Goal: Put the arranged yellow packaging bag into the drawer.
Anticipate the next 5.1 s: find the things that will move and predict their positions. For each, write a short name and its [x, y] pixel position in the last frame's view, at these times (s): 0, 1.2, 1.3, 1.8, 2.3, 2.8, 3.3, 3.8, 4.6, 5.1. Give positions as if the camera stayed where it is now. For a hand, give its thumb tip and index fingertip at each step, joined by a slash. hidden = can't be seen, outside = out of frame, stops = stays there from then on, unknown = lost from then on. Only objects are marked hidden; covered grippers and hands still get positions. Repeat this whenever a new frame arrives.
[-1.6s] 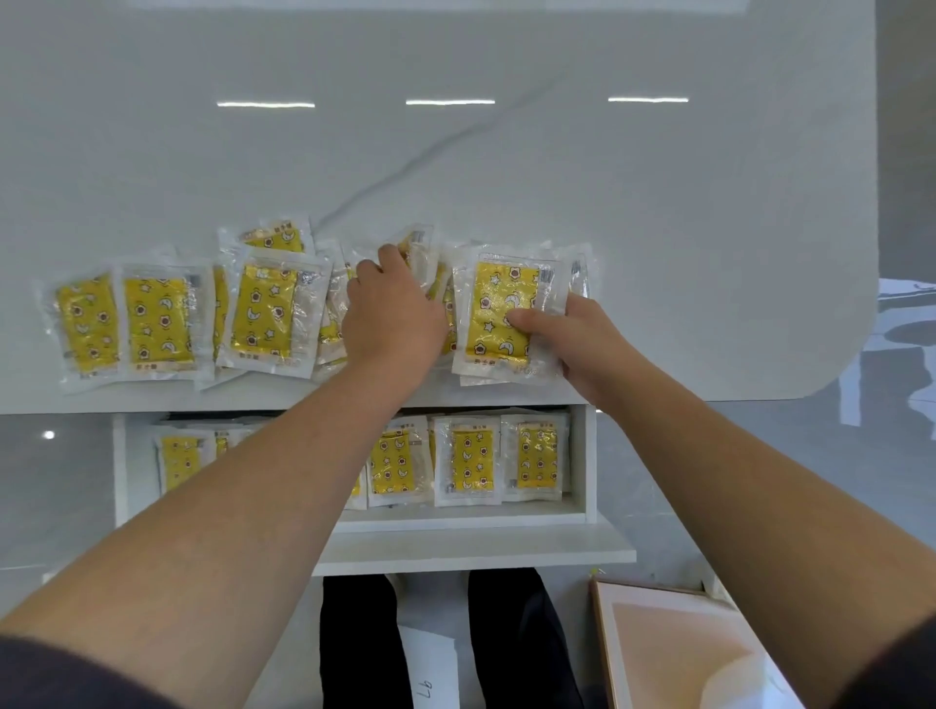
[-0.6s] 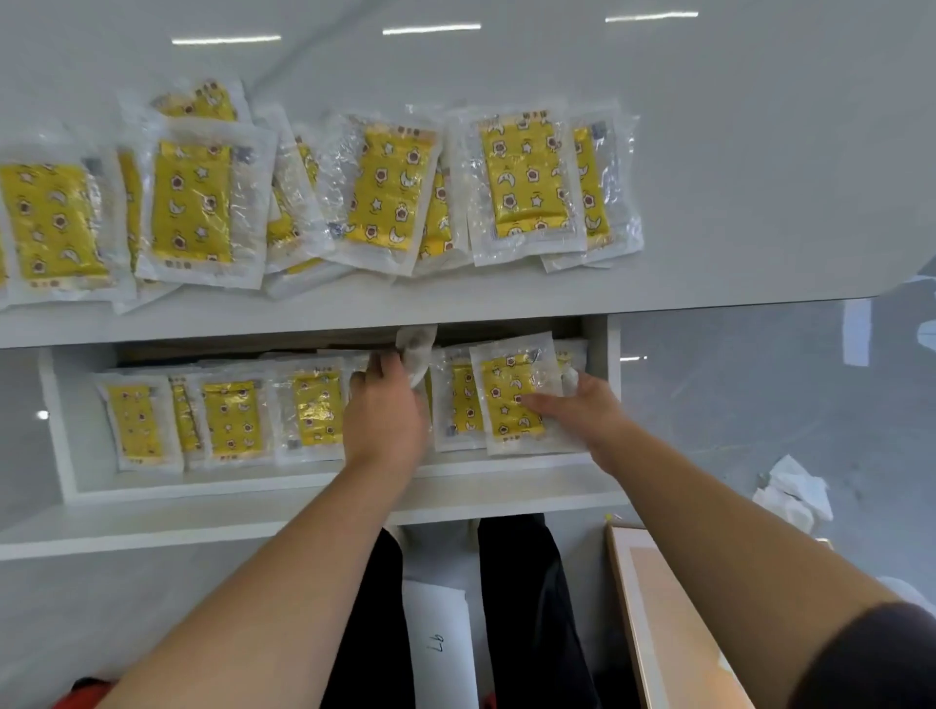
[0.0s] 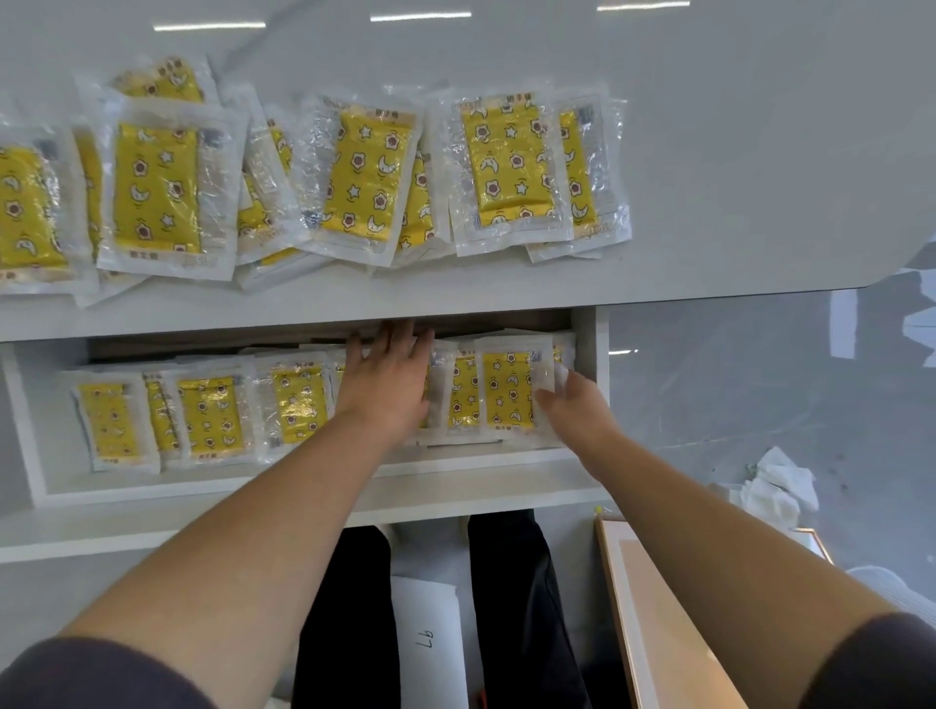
yellow packet: [509, 389] [528, 391] [528, 390] [527, 390] [513, 390] hidden hidden hidden hidden hidden
yellow packet: [427, 383] [471, 379] [471, 377] [469, 379] [473, 394] [460, 400] [458, 400] [481, 392] stops
yellow packet: [562, 358] [581, 370] [580, 368] [609, 371] [560, 392] [517, 391] [519, 389] [545, 387] stops
left hand: [432, 391]/[429, 317] [479, 415]/[545, 367] [475, 416]/[543, 368] [486, 420]/[538, 378] [460, 392]/[482, 369] [451, 359]/[449, 360] [443, 352]/[442, 350] [467, 346]/[468, 346] [462, 222]/[453, 194] [414, 181]/[335, 126]
right hand: [540, 386]/[545, 371] [590, 392]/[585, 360] [593, 390]/[587, 358] [633, 379]/[637, 357] [586, 388]/[586, 364] [535, 381]/[532, 347] [547, 368]/[525, 342] [569, 353]/[543, 338] [580, 200]/[584, 185] [498, 178]/[571, 134]

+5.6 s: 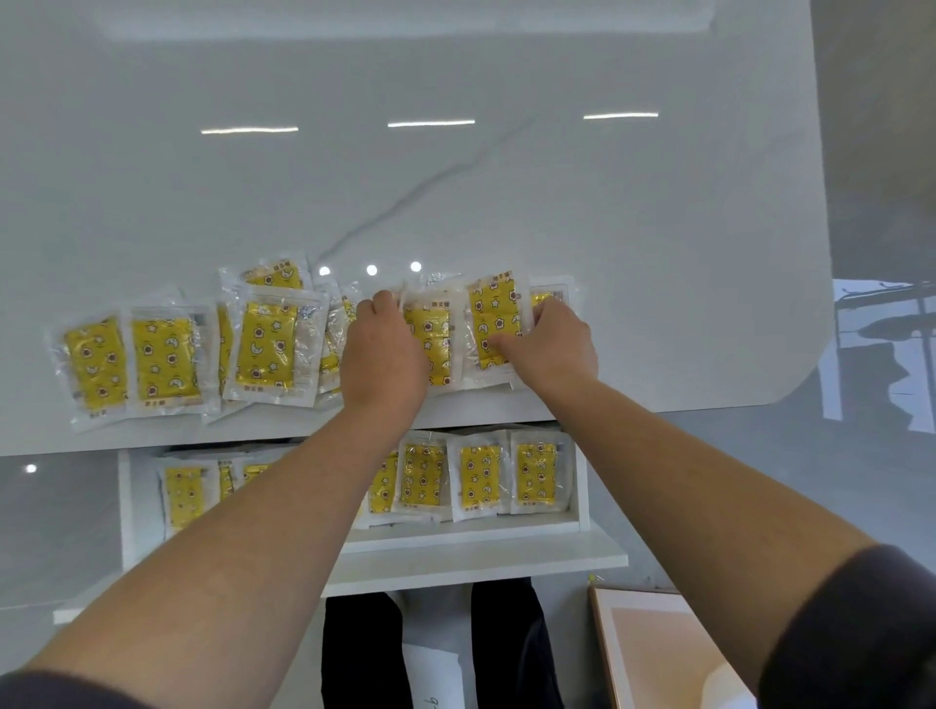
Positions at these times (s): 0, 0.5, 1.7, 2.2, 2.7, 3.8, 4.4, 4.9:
yellow packet: [496, 319] [456, 464] [372, 487] [358, 493] hidden hidden hidden hidden
yellow packet: [398, 304] [391, 452] [326, 486] [319, 491] hidden hidden hidden hidden
small bunch of yellow packets: [431, 341] [431, 341] [431, 341] [431, 341] [431, 341] [475, 360] [462, 413] [476, 374]
yellow packet: [550, 300] [550, 300] [550, 300] [550, 300] [550, 300] [519, 332] [548, 386] [554, 314]
left hand: [395, 333]/[388, 303] [370, 485]/[380, 444] [297, 470]/[304, 449] [305, 470]/[308, 454] [444, 372]/[432, 334] [503, 336]/[436, 283] [476, 378]/[451, 386] [496, 359]/[491, 342]
right hand: [490, 333]/[522, 329] [462, 480]/[483, 479] [391, 460]/[378, 435] [381, 460]/[376, 445] [549, 356]/[570, 321] [494, 348]/[504, 339] [547, 389]/[542, 385] [552, 314]/[553, 309]

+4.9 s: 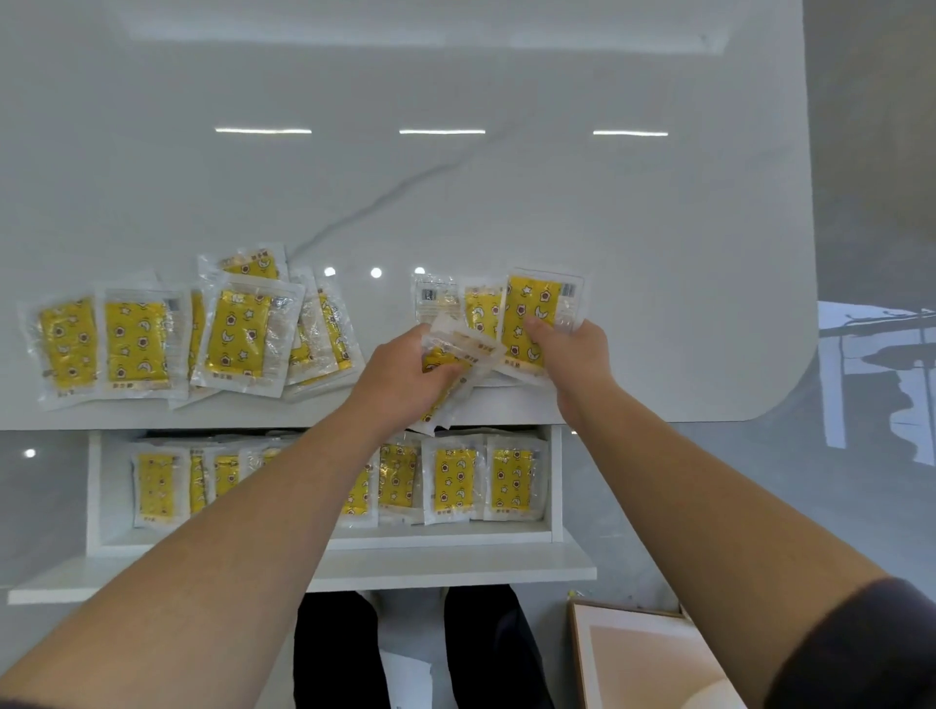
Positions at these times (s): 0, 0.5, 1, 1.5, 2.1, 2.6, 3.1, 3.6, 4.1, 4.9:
small bunch of yellow packets: [446, 373] [455, 371] [304, 516] [182, 507] [157, 512] [164, 494] [139, 491] stops
yellow packet: [529, 317] [521, 324] [451, 468] [329, 487] [311, 481] [367, 483] [405, 493] hidden hidden hidden
yellow packet: [484, 313] [450, 411] [418, 503] [303, 510] [292, 488] [301, 485] stops
yellow packet: [437, 300] [437, 300] [437, 300] [437, 300] [437, 300] [437, 300] [437, 300] [452, 326] [448, 310] [418, 350]
left hand: [465, 358]/[462, 341] [467, 342]/[455, 344] [311, 493]/[315, 494] [192, 482]/[197, 473] [170, 479]/[157, 480] [134, 481]/[143, 458] [217, 471]/[212, 480] [320, 369]/[320, 382] [253, 357]/[221, 333] [253, 327]/[216, 351]
right hand: [525, 316]/[526, 311] [512, 334]/[505, 327] [447, 470]/[445, 465] [302, 479]/[355, 471] [309, 478]/[319, 480] [376, 476]/[387, 489] [404, 456]/[404, 469] [435, 348]/[499, 326] [450, 342]/[463, 323] [402, 342]/[450, 335]

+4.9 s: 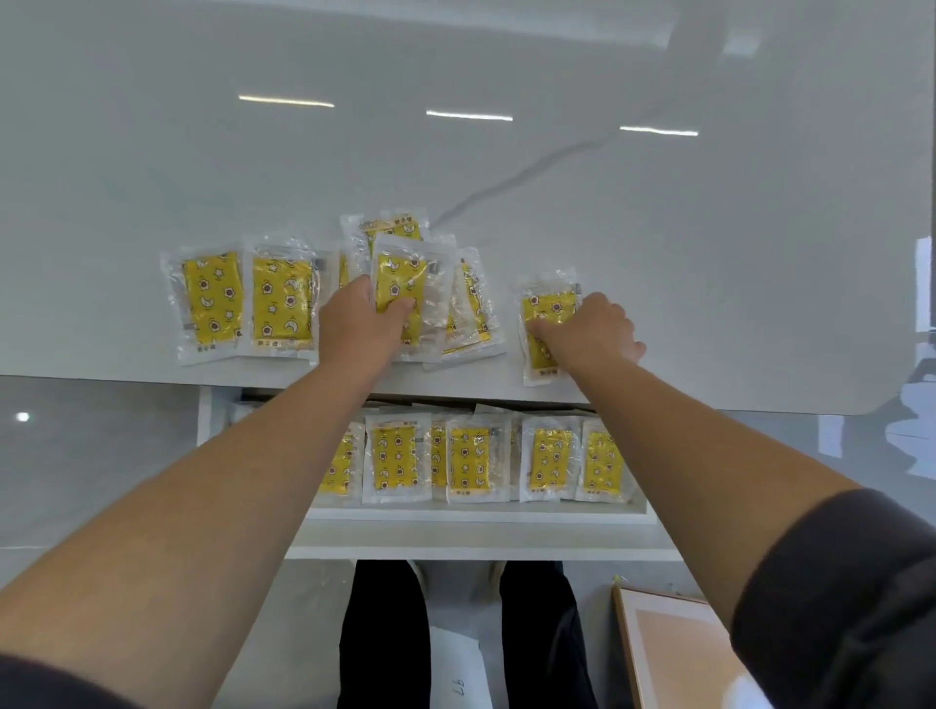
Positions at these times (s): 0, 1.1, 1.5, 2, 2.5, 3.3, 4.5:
yellow packet: [551, 327] [471, 319] [447, 319] [459, 298] [433, 313] [554, 469] [592, 455]
yellow packet: [401, 295] [400, 274] [403, 277] [386, 232] [277, 252] [437, 482] [459, 483]
yellow packet: [393, 231] [408, 242] [413, 242] [399, 194] [283, 209] [435, 432] [467, 438]
left hand: [405, 293]/[376, 314] [403, 241]/[381, 232] [406, 243]/[396, 219] [402, 199]/[393, 194] [289, 223]/[269, 223] [432, 437]/[421, 440] [462, 443]/[460, 446]
right hand: [537, 318]/[581, 314] [472, 301]/[476, 309] [454, 304]/[460, 308] [455, 281]/[453, 292] [440, 307]/[439, 301] [544, 462]/[548, 452] [538, 450]/[507, 399]

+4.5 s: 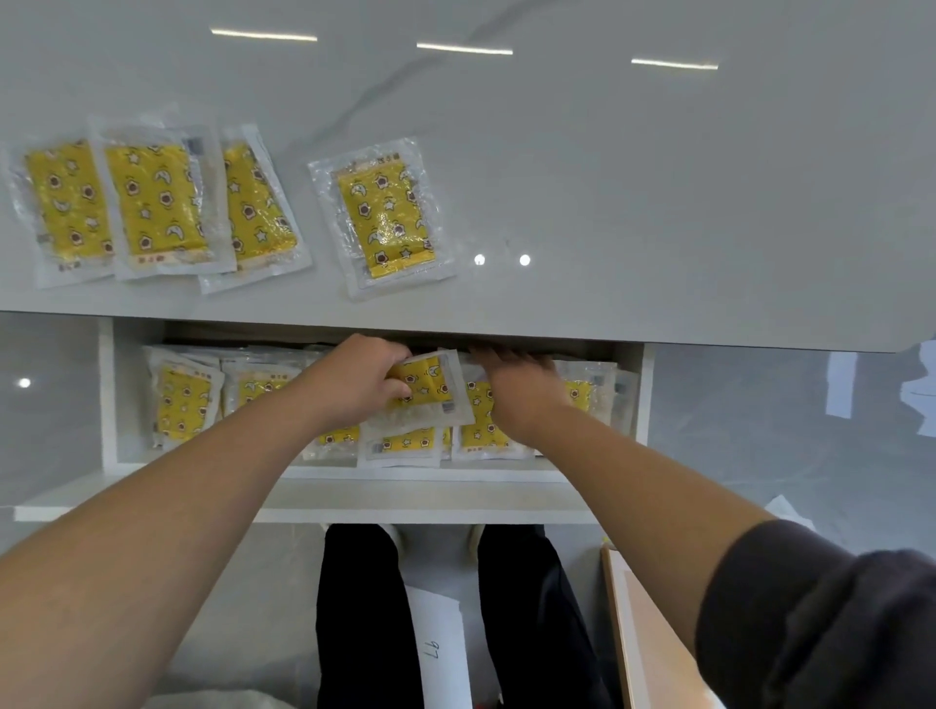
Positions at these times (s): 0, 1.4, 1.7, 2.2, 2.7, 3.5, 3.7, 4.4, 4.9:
yellow packet: [408, 434] [383, 408] stops
yellow packet: [420, 383] [280, 400] [267, 405] stops
yellow packet: [385, 216] [385, 216] [385, 216] [378, 202] [386, 206] [382, 212] [339, 186] [244, 197] [246, 192]
yellow packet: [256, 205] [256, 205] [256, 205] [256, 205] [256, 205] [256, 205] [256, 205] [214, 233] [213, 240]
yellow packet: [156, 199] [156, 199] [156, 199] [156, 199] [156, 199] [156, 199] [156, 199] [187, 196] [197, 184]
yellow packet: [70, 200] [70, 200] [70, 200] [11, 159] [33, 168] outside outside [28, 178] [34, 168]
left hand: [413, 388]/[408, 391] [265, 391]/[256, 403] [254, 393]/[231, 419] [194, 222]/[95, 173] [204, 212]/[111, 190] [63, 180]/[46, 182] outside [68, 195]/[49, 182] [64, 194]/[50, 176]
right hand: [509, 398]/[474, 340] [399, 405]/[413, 423] [410, 383]/[435, 420] [364, 228]/[423, 172] [375, 235]/[437, 188] [369, 207]/[410, 195] [323, 177]/[360, 192] [241, 192]/[256, 192] [237, 178]/[260, 185]

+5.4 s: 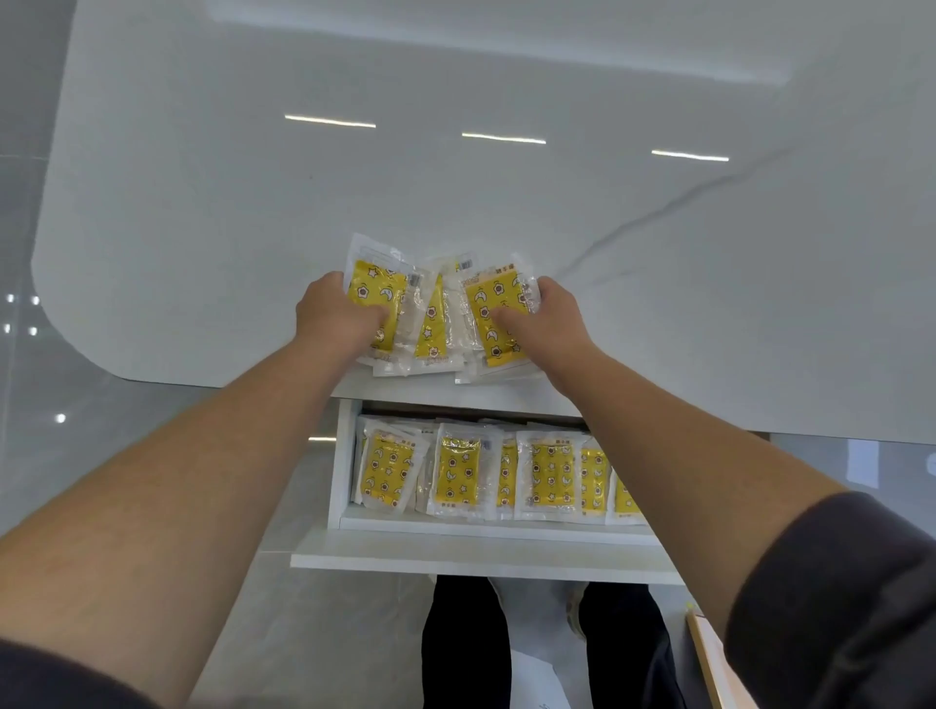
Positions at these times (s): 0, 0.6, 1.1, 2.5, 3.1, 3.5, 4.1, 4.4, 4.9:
yellow packet: [499, 314] [531, 453] [567, 497] [651, 482] [703, 487] [685, 484] [693, 479] stops
yellow packet: [477, 355] [512, 496] [553, 535] [608, 482] [631, 479] stops
yellow packet: [431, 319] [456, 453] [513, 492] [576, 495] [593, 494] [618, 498] [651, 486] [569, 478] [513, 480]
yellow packet: [376, 303] [405, 436] [470, 480] [534, 480] [548, 479] [575, 483] [584, 487] [448, 469] [406, 471]
left hand: [387, 306]/[372, 296] [414, 445]/[416, 430] [481, 484]/[470, 467] [549, 481]/[548, 466] [567, 484]/[565, 467] [592, 487]/[590, 473] [596, 485]/[580, 474] [456, 464]/[447, 456] [399, 461]/[396, 457]
right hand: [487, 310]/[509, 302] [526, 452]/[521, 440] [552, 493]/[561, 470] [650, 477]/[648, 472] [719, 481]/[710, 470] [719, 490]/[724, 469] [676, 483]/[683, 495] [594, 474]/[591, 475] [541, 474]/[549, 493]

